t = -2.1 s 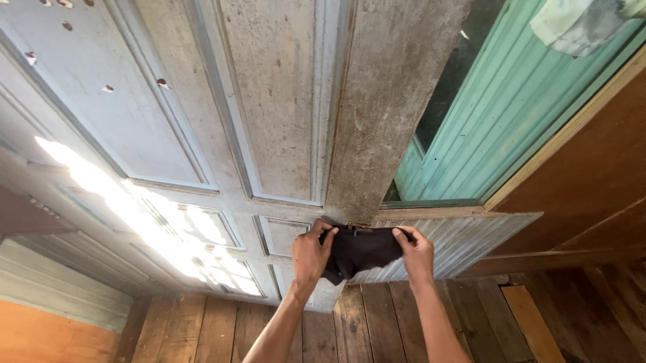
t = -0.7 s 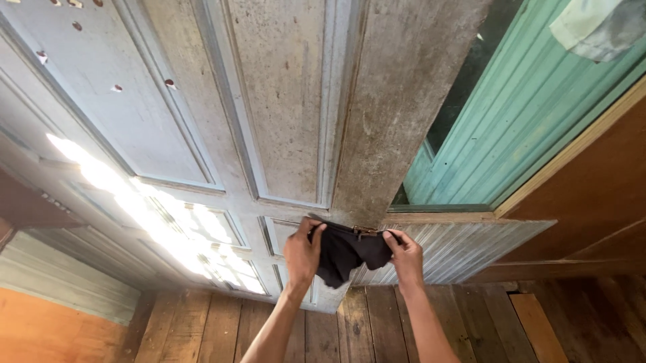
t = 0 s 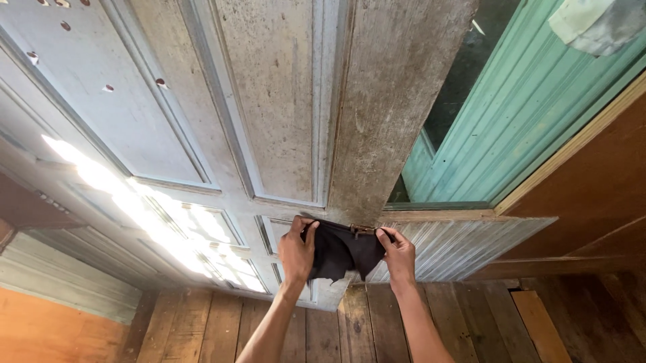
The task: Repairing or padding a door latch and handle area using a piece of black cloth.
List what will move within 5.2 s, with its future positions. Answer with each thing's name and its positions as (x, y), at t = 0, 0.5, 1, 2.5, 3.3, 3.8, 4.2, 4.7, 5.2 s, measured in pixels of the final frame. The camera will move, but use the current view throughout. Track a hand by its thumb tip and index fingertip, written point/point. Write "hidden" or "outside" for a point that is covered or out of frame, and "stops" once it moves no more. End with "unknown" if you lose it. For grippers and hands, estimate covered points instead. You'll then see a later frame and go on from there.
black cloth: (343, 251) (338, 252) (361, 249) (360, 261) (360, 262) (359, 262) (348, 260) stops
left hand: (315, 221)/(309, 223) (310, 225)/(304, 227) (329, 227)/(323, 227) (343, 245)/(334, 235) (352, 239)/(346, 235) (350, 242)/(343, 238) (329, 240)/(324, 236) (329, 235)/(320, 232) (319, 233)/(311, 230)
right hand: (379, 231)/(376, 230) (375, 234)/(375, 231) (396, 227)/(396, 225) (400, 241)/(397, 243) (379, 239)/(377, 241) (375, 238)/(373, 238) (379, 235)/(377, 236) stops

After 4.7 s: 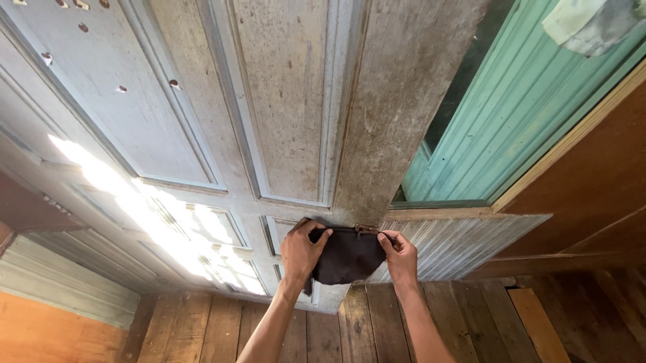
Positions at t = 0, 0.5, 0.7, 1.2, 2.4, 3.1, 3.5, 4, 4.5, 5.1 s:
black cloth: (346, 255) (348, 254) (336, 255) (337, 255) (358, 264) (355, 255) (353, 251) (349, 247) (344, 249) (349, 249)
left hand: (331, 230)/(322, 228) (320, 227)/(313, 225) (311, 228)/(307, 226) (313, 227)/(307, 225) (322, 239)/(330, 242) (336, 240)/(332, 228) (338, 236)/(333, 231) (331, 230)/(326, 227) (324, 228)/(320, 227) (331, 230)/(326, 227)
right hand: (380, 234)/(379, 235) (380, 235)/(379, 233) (373, 241)/(374, 238) (377, 236)/(375, 234) (400, 238)/(395, 241) (389, 240)/(387, 229) (390, 237)/(390, 233) (385, 236)/(384, 232) (380, 236)/(381, 231) (385, 237)/(386, 232)

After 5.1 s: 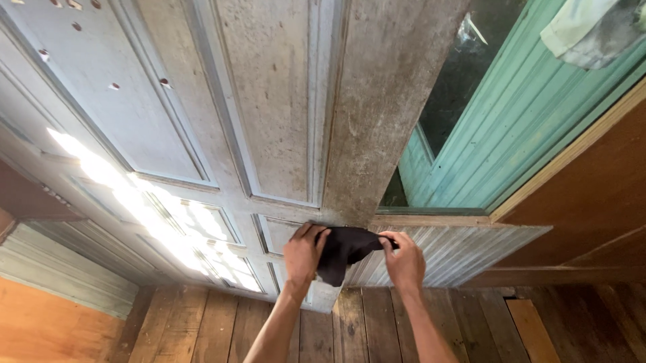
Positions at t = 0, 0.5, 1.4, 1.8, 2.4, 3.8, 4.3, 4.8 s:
black cloth: (345, 250) (345, 251) (342, 248) (352, 270) (356, 258) (353, 259) (348, 265) (350, 255)
left hand: (327, 231)/(323, 227) (329, 229)/(322, 228) (324, 225)/(319, 223) (337, 260)/(332, 256) (351, 237)/(345, 235) (338, 242)/(328, 230) (332, 245)/(319, 244) (334, 234)/(319, 234)
right hand: (381, 239)/(383, 234) (382, 240)/(383, 236) (378, 233)/(379, 230) (383, 262)/(383, 259) (370, 244)/(372, 230) (391, 243)/(389, 244) (383, 263)/(377, 255) (387, 248)/(381, 242)

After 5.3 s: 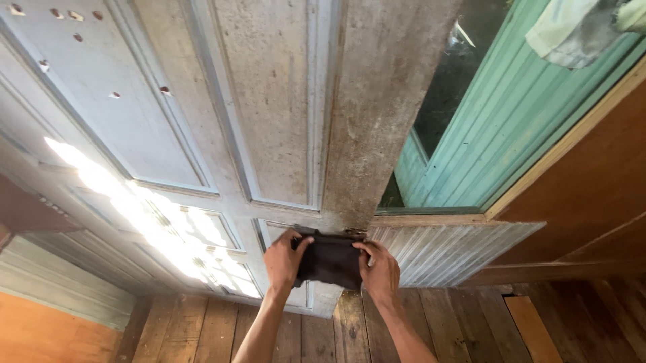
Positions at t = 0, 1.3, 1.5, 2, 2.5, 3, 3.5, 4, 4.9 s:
black cloth: (330, 261) (317, 299) (325, 292) (323, 282) (327, 261) (326, 256) (331, 253) (340, 240) (342, 235)
left hand: (312, 238)/(298, 239) (285, 278)/(277, 263) (302, 296)/(283, 272) (293, 274)/(295, 262) (326, 262)/(325, 252) (319, 250)/(309, 244) (327, 256)/(325, 245) (335, 244)/(331, 232) (344, 243)/(344, 234)
right hand: (363, 252)/(356, 244) (347, 284)/(345, 286) (346, 282)/(349, 278) (352, 283)/(362, 285) (342, 270)/(347, 265) (347, 263)/(348, 255) (344, 267)/(340, 265) (352, 249)/(356, 242) (352, 239)/(360, 239)

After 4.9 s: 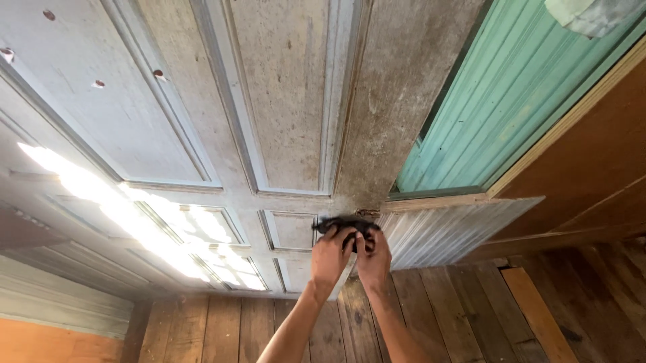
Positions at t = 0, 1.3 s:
black cloth: (348, 230) (362, 216)
right hand: (360, 233)/(367, 230) (382, 217)/(372, 204)

